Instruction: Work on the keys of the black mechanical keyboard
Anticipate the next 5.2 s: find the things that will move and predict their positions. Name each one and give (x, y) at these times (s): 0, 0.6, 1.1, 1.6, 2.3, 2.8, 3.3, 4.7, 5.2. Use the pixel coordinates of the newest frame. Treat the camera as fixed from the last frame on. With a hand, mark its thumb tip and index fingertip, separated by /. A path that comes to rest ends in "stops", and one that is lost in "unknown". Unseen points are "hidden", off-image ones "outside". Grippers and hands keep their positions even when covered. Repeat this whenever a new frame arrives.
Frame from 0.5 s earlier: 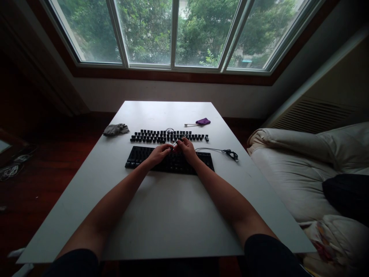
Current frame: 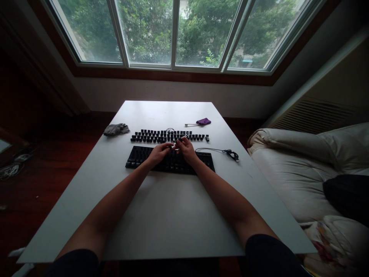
black keycap: (173, 146) (172, 146) (173, 146) (173, 146) (172, 145) (164, 141) (170, 139) hidden hidden
left hand: (170, 150)/(174, 145) (171, 147)/(173, 146) (172, 150)/(174, 144) (172, 151)/(172, 145) (170, 148)/(170, 145) (165, 143)/(164, 139) (170, 141)/(171, 139) (172, 164)/(172, 153) (178, 174)/(179, 158)
right hand: (178, 142)/(180, 141) (178, 142)/(180, 140) (179, 141)/(181, 140) (179, 140)/(181, 141) (182, 139)/(184, 140) (184, 137)/(185, 140) (184, 137)/(185, 140) (186, 137)/(185, 139) (185, 140)/(187, 138)

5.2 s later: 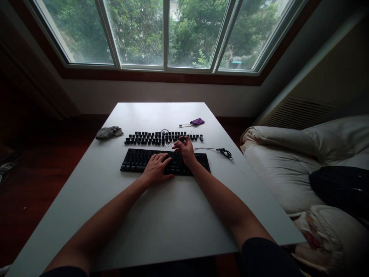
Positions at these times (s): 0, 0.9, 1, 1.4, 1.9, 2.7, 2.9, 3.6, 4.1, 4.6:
wire keycap puller: (180, 142) (178, 140) (178, 140) (175, 141) (171, 144) (171, 148) (172, 148) (180, 141) (176, 145) (175, 145)
left hand: (173, 175)/(173, 159) (171, 169)/(172, 156) (171, 169)/(170, 155) (168, 166)/(165, 155) (169, 166)/(167, 160) (169, 166)/(168, 161) (169, 166)/(168, 160) (169, 165)/(170, 159) (168, 161)/(167, 157) (165, 159)/(167, 155)
right hand: (178, 141)/(181, 139) (177, 138)/(178, 140) (177, 138)/(177, 140) (173, 141)/(173, 144) (171, 145)/(171, 147) (171, 152)/(171, 151) (171, 155)/(170, 153) (177, 146)/(177, 146) (173, 151)/(174, 150) (171, 152)/(172, 150)

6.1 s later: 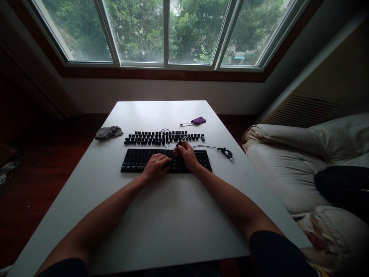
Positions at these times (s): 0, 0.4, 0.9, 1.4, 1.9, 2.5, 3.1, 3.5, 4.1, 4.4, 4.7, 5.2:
wire keycap puller: (181, 142) (181, 144) (174, 147) (168, 151) (170, 150) (170, 150) (169, 151) (171, 149) (172, 141) stops
black keycap: (175, 151) (175, 152) (173, 154) (165, 154) (167, 154) (167, 154) (167, 153) (170, 152) (172, 144) stops
left hand: (170, 167)/(172, 162) (164, 155)/(165, 155) (161, 153)/(164, 156) (163, 154)/(165, 158) (165, 156)/(166, 155) (165, 155)/(166, 155) (165, 156)/(166, 154) (164, 158)/(166, 155) (169, 167)/(171, 163) stops
right hand: (179, 145)/(180, 146) (179, 148)/(180, 147) (173, 155)/(173, 151) (167, 160)/(167, 156) (168, 158)/(170, 154) (169, 158)/(169, 153) (168, 159)/(169, 153) (171, 155)/(171, 151) (174, 145)/(173, 142) stops

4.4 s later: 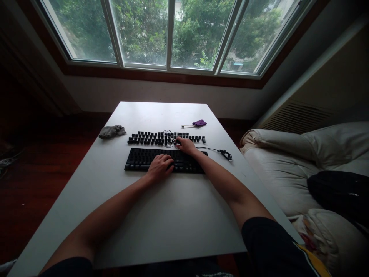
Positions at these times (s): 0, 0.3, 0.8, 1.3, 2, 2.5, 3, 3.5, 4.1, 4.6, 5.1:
wire keycap puller: (175, 142) (175, 142) (175, 142) (175, 141) (174, 141) (174, 142) (174, 142) (176, 140) (186, 141) (183, 144) (181, 145)
right hand: (177, 146)/(176, 142) (176, 146)/(175, 141) (175, 144)/(175, 142) (178, 144)/(175, 142) (175, 146)/(174, 141) (175, 145)/(174, 141) (175, 145)/(174, 141) (176, 142)/(176, 140) (186, 143)/(186, 143) (183, 146)/(182, 146) (182, 147)/(181, 147)

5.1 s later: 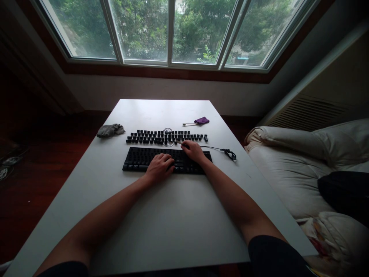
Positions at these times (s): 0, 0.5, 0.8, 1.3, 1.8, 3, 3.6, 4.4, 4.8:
wire keycap puller: (181, 144) (181, 143) (181, 143) (188, 137) (192, 137) (181, 145) (184, 144) (181, 147) (180, 147)
right hand: (182, 147)/(181, 146) (182, 147)/(181, 147) (182, 146)/(181, 146) (190, 137)/(187, 140) (191, 138)/(191, 136) (183, 144)/(180, 143) (186, 142)/(184, 143) (183, 145)/(179, 149) (181, 144)/(178, 148)

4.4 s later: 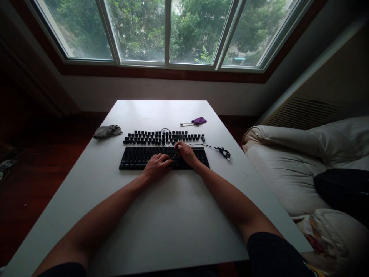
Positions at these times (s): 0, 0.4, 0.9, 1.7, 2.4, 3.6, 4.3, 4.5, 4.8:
wire keycap puller: (178, 147) (176, 147) (175, 149) (174, 153) (183, 147) (169, 153) (170, 153) (173, 151) (175, 147)
left hand: (171, 167)/(173, 162) (171, 168)/(174, 163) (171, 168)/(174, 163) (171, 168)/(174, 163) (170, 167)/(172, 162) (163, 155)/(162, 155) (161, 155)/(160, 156) (161, 154)/(161, 155) (162, 154)/(163, 153)
right hand: (179, 145)/(176, 149) (178, 144)/(175, 148) (177, 150)/(174, 152) (176, 157)/(174, 156) (185, 143)/(183, 145) (171, 158)/(168, 156) (173, 156)/(170, 156) (175, 153)/(173, 153) (174, 152)/(171, 150)

